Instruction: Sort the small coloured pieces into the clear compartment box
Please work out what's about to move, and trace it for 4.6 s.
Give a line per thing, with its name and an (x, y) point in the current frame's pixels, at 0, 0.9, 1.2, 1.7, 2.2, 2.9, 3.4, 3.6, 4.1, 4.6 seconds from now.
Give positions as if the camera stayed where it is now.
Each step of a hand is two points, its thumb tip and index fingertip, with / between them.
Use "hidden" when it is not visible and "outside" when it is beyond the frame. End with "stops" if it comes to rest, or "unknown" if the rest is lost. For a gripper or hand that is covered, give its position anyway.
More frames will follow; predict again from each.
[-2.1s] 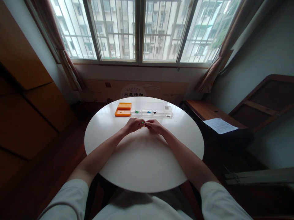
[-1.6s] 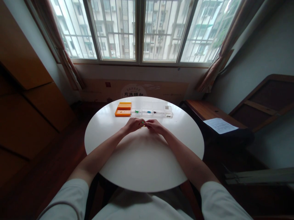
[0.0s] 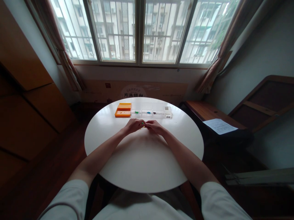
small green piece: hidden hidden hidden hidden (142, 124) (133, 115) (133, 115) (134, 116) (136, 115) hidden
left hand: (145, 125)/(145, 124) (145, 125)/(145, 124) (145, 125)/(145, 124) (145, 124)/(144, 123) (144, 124)/(144, 123) (134, 116)/(134, 115) (134, 115)/(133, 115) (135, 116)/(134, 116) (135, 115)/(135, 115) (134, 112)/(133, 109)

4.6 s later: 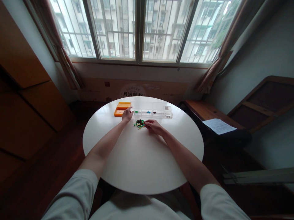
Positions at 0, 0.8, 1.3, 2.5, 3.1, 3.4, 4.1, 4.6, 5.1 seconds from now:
left hand: (133, 111)/(133, 109) (133, 120)/(133, 119) (134, 120)/(134, 120) (143, 124)/(145, 122) stops
right hand: (145, 123)/(144, 124) (149, 124)/(152, 123) (149, 125)/(152, 125) (145, 121)/(145, 124) stops

